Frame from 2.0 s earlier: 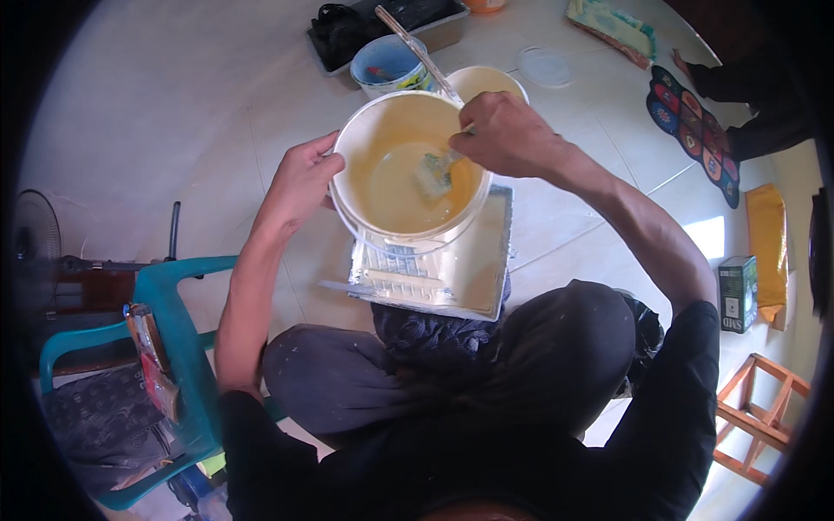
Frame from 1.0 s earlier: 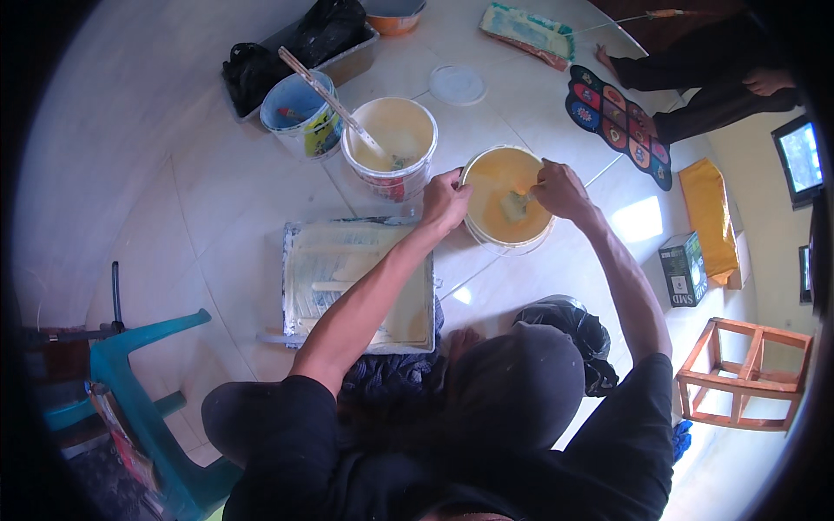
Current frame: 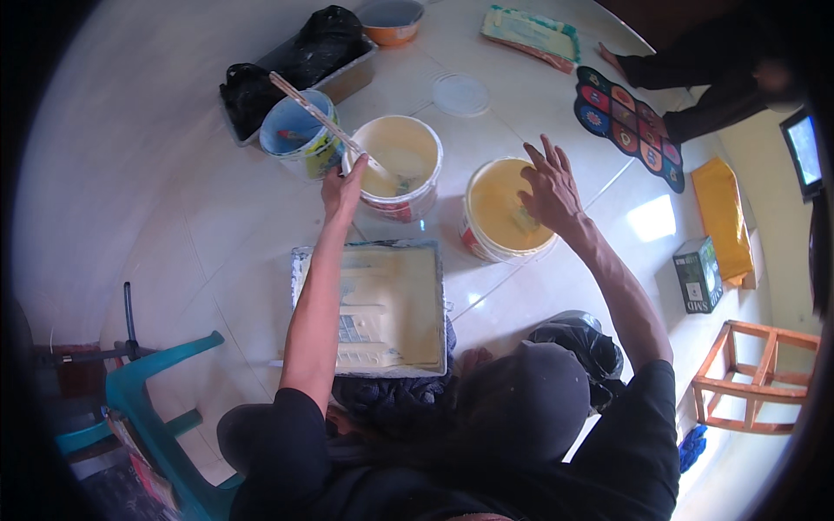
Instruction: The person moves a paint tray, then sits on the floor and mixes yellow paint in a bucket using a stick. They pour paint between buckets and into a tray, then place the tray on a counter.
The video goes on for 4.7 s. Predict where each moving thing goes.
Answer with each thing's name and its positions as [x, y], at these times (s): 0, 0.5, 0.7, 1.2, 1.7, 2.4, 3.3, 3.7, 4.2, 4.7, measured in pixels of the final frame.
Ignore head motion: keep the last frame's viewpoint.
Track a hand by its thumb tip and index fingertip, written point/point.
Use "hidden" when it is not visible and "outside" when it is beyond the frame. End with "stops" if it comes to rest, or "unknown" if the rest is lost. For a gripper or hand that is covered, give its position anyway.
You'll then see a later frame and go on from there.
red and white bucket of cream paint: [395, 165] [395, 164] [393, 163] [396, 162] [418, 150] [436, 134] [445, 138] [439, 139] [440, 141] [434, 144]
long paint-covered stirring stick: [332, 128] [332, 128] [332, 128] [332, 128] [403, 90] [477, 73] [503, 104] [507, 108] [516, 112] [514, 110]
left hand: [363, 156]/[352, 170] [373, 158]/[340, 161] [368, 162]/[336, 169] [358, 180]/[345, 172] [368, 141]/[363, 131] [396, 90]/[401, 81] [423, 91]/[426, 85] [436, 91]/[439, 83] [456, 97]/[455, 91] [457, 101]/[451, 96]
right hand: [522, 189]/[522, 174] [430, 92]/[424, 107] [476, 72]/[432, 82] [387, 132]/[418, 124] [399, 118]/[445, 123] [449, 92]/[468, 124] [487, 113]/[478, 115] [482, 110]/[473, 113] [489, 108]/[480, 126] [488, 108]/[479, 126]

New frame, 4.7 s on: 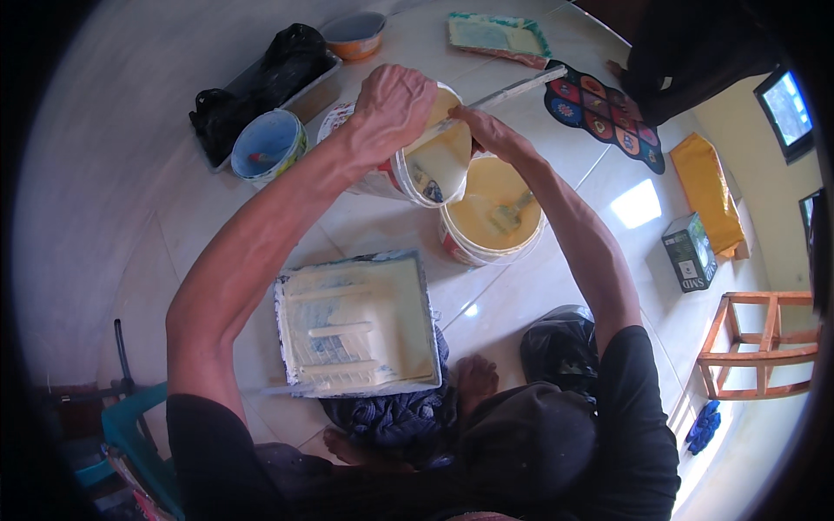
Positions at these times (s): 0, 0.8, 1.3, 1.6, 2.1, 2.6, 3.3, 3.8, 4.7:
red and white bucket of yellow paint: [493, 210] [493, 210] [493, 210] [493, 210] [503, 222] [508, 246] [507, 252] stops
small paintbrush: [516, 208] hidden hidden [512, 207] [510, 226] [502, 214] [512, 220] [502, 252] [511, 241]
red and white bucket of cream paint: [400, 148] [386, 158] [371, 161] stops
long paint-covered stirring stick: [480, 106] [412, 98] [379, 100] stops
left hand: [421, 103]/[415, 98] [344, 138]/[343, 132] [322, 141]/[308, 130] [425, 196]/[421, 196] [462, 210]/[459, 204] [465, 243]/[466, 214] [467, 250]/[469, 221] [472, 254]/[477, 225] [481, 259]/[485, 226]
right hand: [455, 108]/[449, 128] [398, 120]/[414, 125] [387, 121]/[403, 121] [522, 173]/[529, 169] [527, 227]/[528, 226] [510, 234]/[511, 232] [522, 246]/[524, 249] [521, 265]/[520, 264] [535, 262]/[533, 250]

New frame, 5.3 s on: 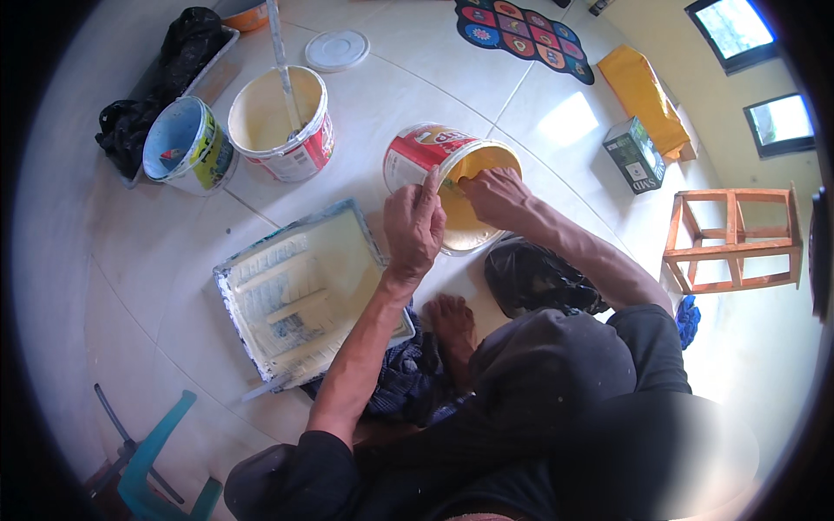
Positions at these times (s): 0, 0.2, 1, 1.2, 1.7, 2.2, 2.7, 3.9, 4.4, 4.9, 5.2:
red and white bucket of yellow paint: [455, 185] [450, 188] [449, 185] [447, 183] [447, 180] [443, 178] [453, 179] [464, 180] [468, 181] stops
small paintbrush: [455, 184] [463, 185] [475, 226] [476, 210] [463, 227] [462, 223] [456, 197] [474, 210] [475, 184] [454, 215] [443, 195]
left hand: [436, 202]/[435, 166] [427, 199]/[430, 167] [426, 202]/[426, 161] [425, 199]/[425, 158] [425, 193]/[425, 153] [421, 187]/[420, 148] [434, 190]/[436, 153] [451, 187]/[459, 153] [448, 187]/[454, 149] [436, 191]/[439, 157] [433, 186]/[438, 153]
right hand: [476, 198]/[472, 196] [504, 188]/[493, 184] [527, 231]/[506, 220] [526, 214]/[508, 205] [520, 239]/[498, 227] [515, 233]/[490, 222] [484, 198]/[469, 193] [501, 215]/[498, 213] [505, 186]/[495, 182] [474, 217]/[468, 214] [461, 201]/[455, 200]

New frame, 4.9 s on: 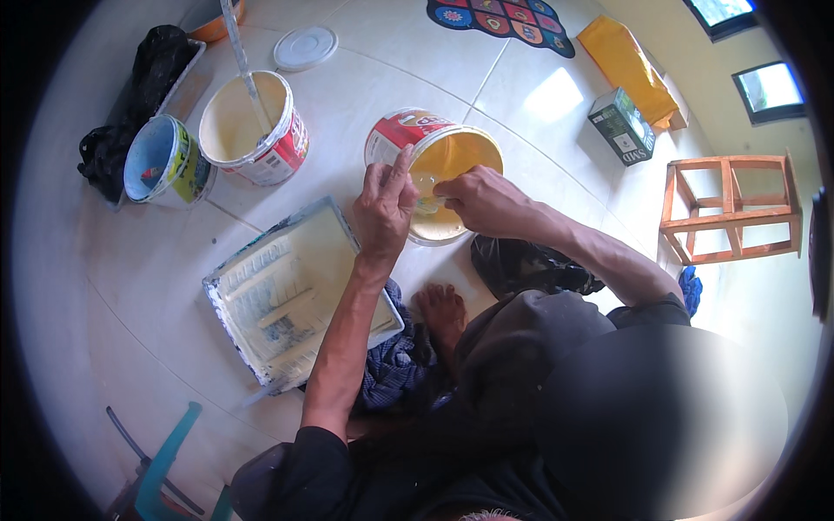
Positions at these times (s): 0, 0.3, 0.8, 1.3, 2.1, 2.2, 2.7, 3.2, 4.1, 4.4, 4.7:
red and white bucket of yellow paint: [437, 173] [438, 171] [434, 166] [430, 164] [413, 165] [414, 167] [411, 169] [405, 168] [409, 176] [412, 178] [421, 177]
small paintbrush: [433, 203] [422, 183] [445, 200] [455, 126] [397, 136] [386, 141] [398, 166] [375, 163] [371, 174] [383, 188] [379, 183]
left hand: [411, 180]/[409, 146] [408, 176]/[408, 142] [399, 164]/[395, 135] [414, 159]/[408, 125] [354, 177]/[349, 149] [352, 179]/[348, 151] [350, 179]/[346, 151] [343, 181]/[339, 156] [345, 182]/[344, 155] [349, 184]/[349, 156] [358, 181]/[357, 154]
right hand: [454, 203]/[447, 201] [440, 188]/[434, 187] [479, 203]/[468, 202] [489, 154]/[483, 141] [415, 149]/[416, 150] [401, 151]/[400, 155] [422, 168]/[415, 170] [397, 161]/[393, 170] [390, 174]/[395, 175] [408, 184]/[405, 183] [400, 182]/[404, 183]

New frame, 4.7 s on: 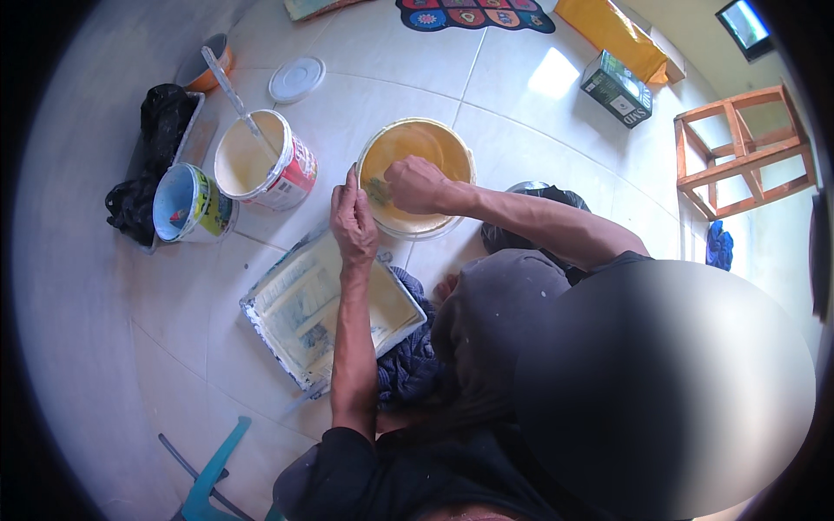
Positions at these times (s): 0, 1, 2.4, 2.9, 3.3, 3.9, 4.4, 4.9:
red and white bucket of yellow paint: [416, 177] [417, 178] [425, 180] [428, 180] [432, 178] [440, 181] [435, 179] [403, 175]
small paintbrush: [380, 190] [412, 204] [444, 208] [435, 188] [450, 198] [458, 200] [455, 153] [436, 150]
left hand: [359, 192]/[354, 169] [362, 191]/[358, 164] [373, 187]/[370, 161] [378, 184]/[374, 159] [386, 180]/[382, 156] [405, 179]/[400, 155] [397, 185]/[382, 161] [381, 187]/[366, 151]
right hand: [399, 186]/[404, 186] [429, 189]/[435, 190] [470, 189]/[461, 192] [454, 176]/[453, 176] [476, 193]/[474, 191] [486, 191]/[482, 189] [486, 142]/[485, 138] [473, 143]/[471, 139]

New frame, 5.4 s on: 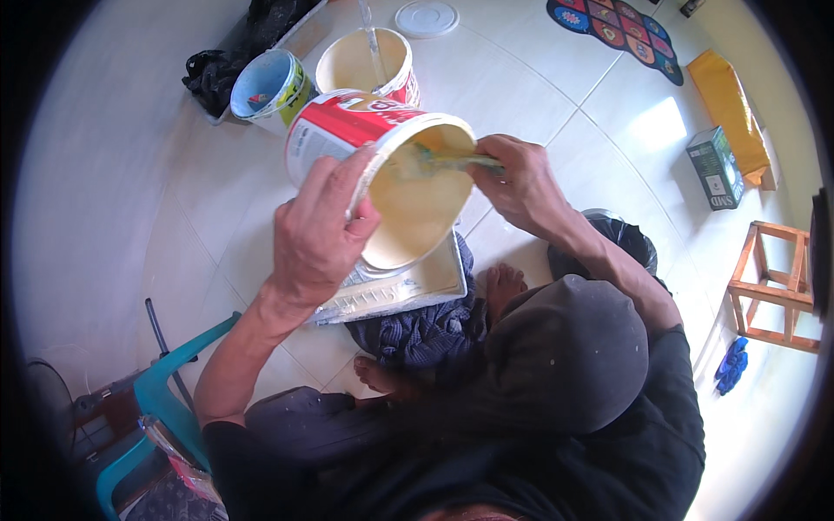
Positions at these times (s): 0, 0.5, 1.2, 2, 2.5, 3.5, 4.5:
red and white bucket of yellow paint: [387, 176] [304, 204] [300, 202] [306, 213] [307, 214] [302, 211] [313, 213]
small paintbrush: [440, 160] [351, 192] [372, 196] hidden hidden [336, 189] [343, 225]
left hand: [359, 204]/[371, 150] [311, 233]/[320, 189] [343, 251]/[354, 205] [369, 246]/[379, 214] [368, 248]/[379, 215] [268, 214]/[279, 171] [294, 216]/[304, 171]
right hand: [477, 169]/[479, 162] [379, 188]/[382, 181] [374, 203]/[371, 198] [378, 207]/[366, 203] [385, 210]/[371, 208] [366, 190]/[370, 182] [380, 220]/[381, 222]

